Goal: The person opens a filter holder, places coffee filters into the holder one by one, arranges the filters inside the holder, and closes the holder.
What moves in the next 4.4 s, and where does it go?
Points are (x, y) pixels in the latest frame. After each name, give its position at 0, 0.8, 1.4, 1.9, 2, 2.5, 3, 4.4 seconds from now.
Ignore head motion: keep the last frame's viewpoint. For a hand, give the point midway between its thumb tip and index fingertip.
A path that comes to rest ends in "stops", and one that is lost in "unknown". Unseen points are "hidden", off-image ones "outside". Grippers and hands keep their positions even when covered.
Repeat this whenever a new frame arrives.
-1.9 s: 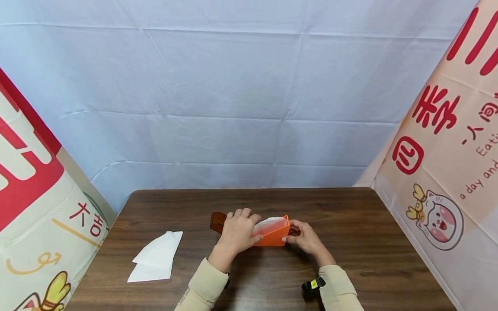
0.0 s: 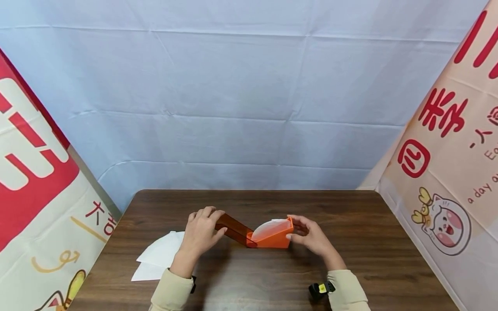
white paper coffee filter: (163, 249) (163, 249) (163, 249) (163, 249) (163, 249) (178, 247) (173, 247) (171, 242)
left hand: (231, 220) (216, 221) (199, 226) (187, 230) (186, 231) (173, 239) (167, 243) (162, 235)

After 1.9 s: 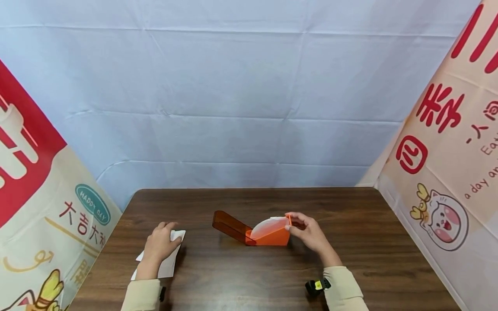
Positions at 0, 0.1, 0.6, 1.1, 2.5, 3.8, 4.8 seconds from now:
white paper coffee filter: (173, 247) (173, 247) (171, 246) (167, 247) (164, 242) (162, 237) (176, 221)
left hand: (186, 230) (184, 231) (172, 238) (166, 243) (161, 235) (160, 228) (175, 223)

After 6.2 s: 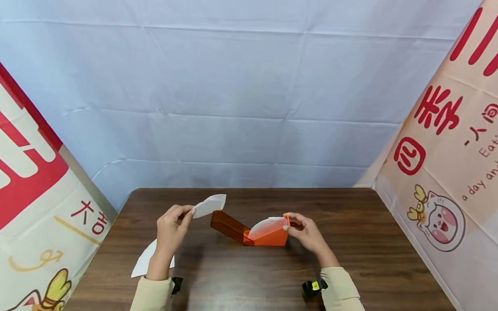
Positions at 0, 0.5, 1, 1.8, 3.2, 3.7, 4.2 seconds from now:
white paper coffee filter: (209, 206) (215, 203) (230, 210) (239, 212) (257, 215) (261, 216) (263, 217)
left hand: (200, 210) (206, 206) (221, 210) (231, 209) (249, 214) (254, 215) (256, 214)

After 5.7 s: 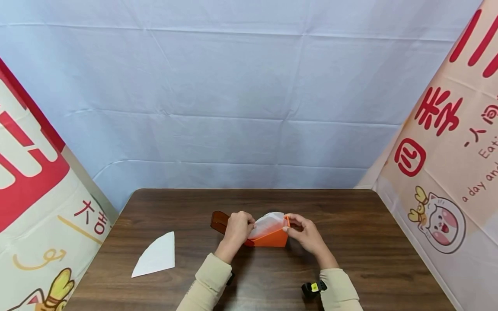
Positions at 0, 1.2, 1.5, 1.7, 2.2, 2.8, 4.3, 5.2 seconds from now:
left hand: (261, 224) (266, 223) (270, 226) (270, 230) (257, 230) (241, 226) (200, 229) (182, 240)

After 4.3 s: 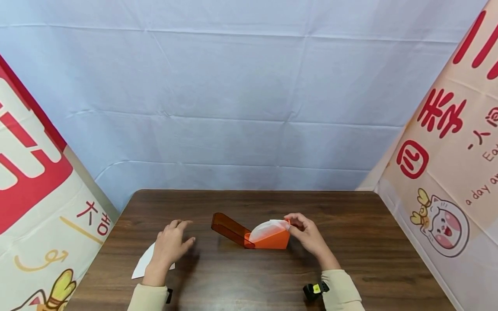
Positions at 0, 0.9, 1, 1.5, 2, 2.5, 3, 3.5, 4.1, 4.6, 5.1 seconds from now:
white paper coffee filter: (146, 261) (146, 261) (146, 261) (165, 257) (164, 257) (161, 257) (159, 259) (160, 257) (161, 257) (172, 252) (180, 243)
left hand: (200, 229) (181, 240) (179, 242) (169, 246) (164, 250) (161, 244) (158, 245) (162, 244) (165, 241) (174, 238) (184, 225)

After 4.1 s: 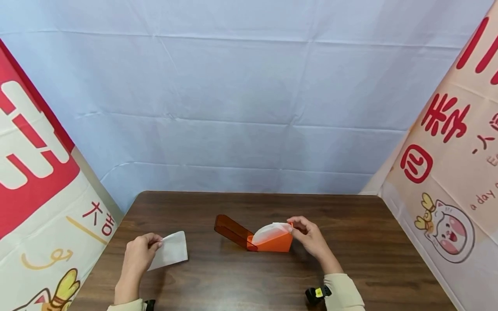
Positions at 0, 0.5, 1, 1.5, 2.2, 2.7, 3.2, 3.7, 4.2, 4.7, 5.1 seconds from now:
white paper coffee filter: (171, 251) (182, 243) (195, 229) (202, 218) (216, 214) (231, 215) (250, 217) (263, 225) (265, 227) stops
left hand: (168, 241) (178, 239) (188, 226) (197, 216) (209, 210) (226, 210) (246, 213) (260, 219) (264, 221) stops

